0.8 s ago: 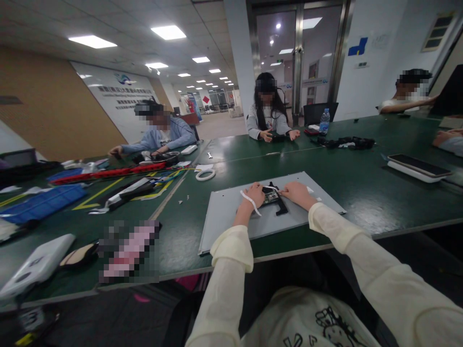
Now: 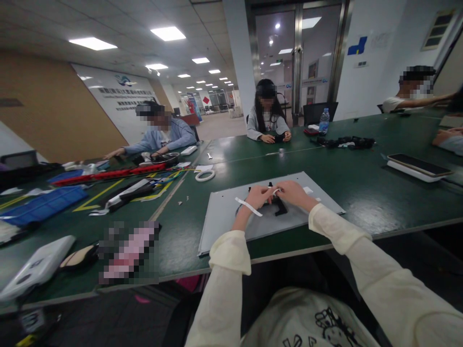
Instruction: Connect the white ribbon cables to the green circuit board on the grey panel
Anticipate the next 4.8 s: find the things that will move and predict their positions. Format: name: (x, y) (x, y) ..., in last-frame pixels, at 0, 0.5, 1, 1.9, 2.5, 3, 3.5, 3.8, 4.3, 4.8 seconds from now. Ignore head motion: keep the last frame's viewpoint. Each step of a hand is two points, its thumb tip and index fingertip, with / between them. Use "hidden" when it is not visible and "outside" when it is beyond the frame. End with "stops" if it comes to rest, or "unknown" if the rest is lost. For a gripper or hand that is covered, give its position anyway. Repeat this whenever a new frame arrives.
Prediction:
white tape strip: (249, 206) (249, 211) (253, 220) (256, 220) (255, 221) (253, 224) (246, 225) (253, 205) (238, 213) (238, 216)
left hand: (274, 187)/(272, 199) (277, 195)/(270, 205) (273, 202)/(271, 209) (269, 207)/(266, 210) (263, 208)/(262, 211) (264, 206)/(264, 208) unknown
right hand: (276, 191)/(277, 193) (285, 188)/(285, 191) (285, 196)/(284, 194) (293, 198)/(293, 193) (297, 192)/(296, 191) (269, 211)/(266, 210) (261, 235)/(258, 228) (269, 215)/(267, 214) (245, 214)/(242, 213) (247, 221)/(243, 221)

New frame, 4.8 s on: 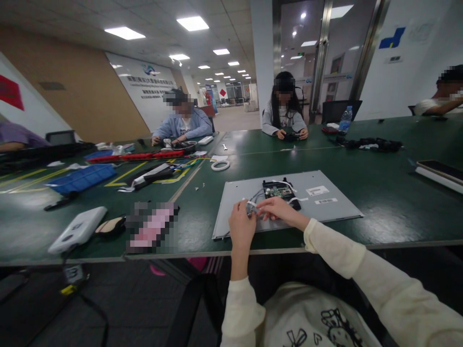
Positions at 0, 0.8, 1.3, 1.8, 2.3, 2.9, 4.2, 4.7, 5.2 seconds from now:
grey metal panel: (284, 203) (284, 203) (284, 203) (284, 203) (284, 203) (284, 203) (284, 203) (294, 189) (320, 187)
right hand: (260, 211)/(256, 210) (257, 209)/(253, 208) (260, 211)/(253, 212) (261, 213)/(254, 212) (265, 212)/(257, 211) (262, 214)/(256, 208) (257, 231)/(250, 208) (258, 204)/(256, 187) (276, 183)/(281, 170)

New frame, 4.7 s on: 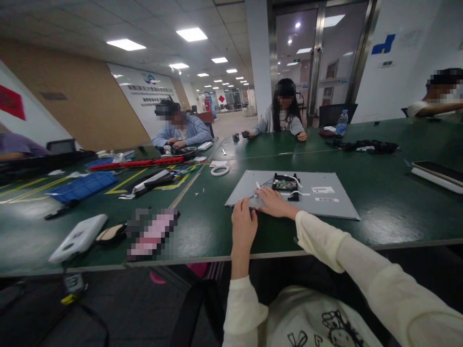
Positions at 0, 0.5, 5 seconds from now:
grey metal panel: (293, 193) (319, 190) (390, 191)
left hand: (251, 212)/(250, 199) (254, 214)/(251, 201) (258, 217)/(260, 208)
right hand: (258, 209)/(256, 191) (275, 187)/(280, 174) unknown

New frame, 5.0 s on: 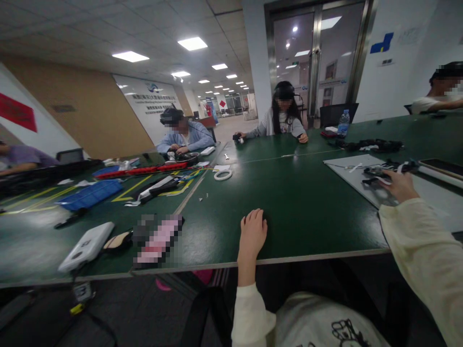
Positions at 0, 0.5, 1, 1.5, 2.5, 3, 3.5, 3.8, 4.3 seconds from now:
green circuit board in black bracket with cables: hidden hidden (384, 153) (357, 160) (283, 175) (282, 184) (280, 187) stops
left hand: (264, 220)/(265, 211) (264, 220)/(265, 211) (264, 220)/(265, 212) (264, 220)/(265, 211) (263, 221)/(266, 212) (264, 219)/(270, 213) (267, 174)/(266, 173) (270, 182)/(271, 184) (269, 181)/(270, 182)

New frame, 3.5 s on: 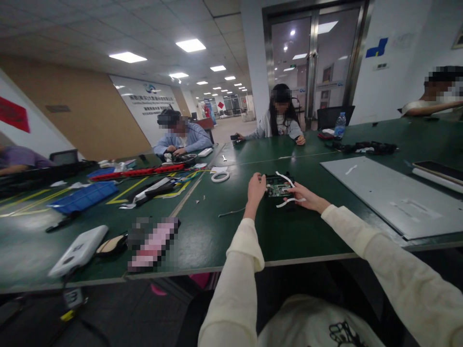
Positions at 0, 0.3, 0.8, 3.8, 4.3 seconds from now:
white tape strip: (351, 170) (351, 170) (351, 170) (245, 195) (249, 194)
left hand: (264, 176)/(264, 175) (267, 184)/(269, 186) (267, 184)/(268, 185) unknown
right hand: (288, 190)/(286, 184) (287, 190)/(286, 184) (287, 193)/(285, 185) (259, 203)/(251, 203) (260, 202)/(252, 197)

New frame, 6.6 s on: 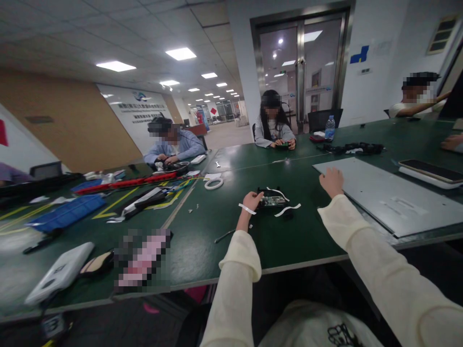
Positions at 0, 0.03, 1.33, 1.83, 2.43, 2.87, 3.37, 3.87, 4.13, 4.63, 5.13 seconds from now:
grey metal panel: (379, 193) (379, 192) (360, 193) (321, 199) (303, 204) (291, 209) stops
green circuit board in black bracket with cables: (273, 200) (273, 200) (271, 192) (271, 186) (273, 188) (279, 195) (280, 198) (279, 199) (283, 200) (284, 203) (283, 204)
white tape strip: (247, 208) (247, 209) (243, 207) (240, 205) (240, 204) (249, 205) (253, 204) (254, 207) (260, 211) (263, 214) (266, 213)
left hand: (263, 193)/(260, 198) (263, 193)/(260, 198) (264, 189)/(260, 189) (263, 186)/(260, 186) (265, 187)/(261, 186) (271, 191)/(268, 190) (273, 194)/(268, 198) (269, 194)/(268, 195) (279, 199)/(280, 196) (282, 201)/(284, 199) (284, 200)/(286, 200)
right hand: (323, 176)/(327, 171) (326, 176)/(330, 172) (306, 188)/(310, 184) (283, 214)/(280, 206) (284, 241)/(270, 230) (286, 251)/(269, 244) (286, 250)/(269, 244) (286, 251)/(269, 243) (287, 250)/(269, 246) (289, 253)/(272, 251) (290, 193)/(284, 193)

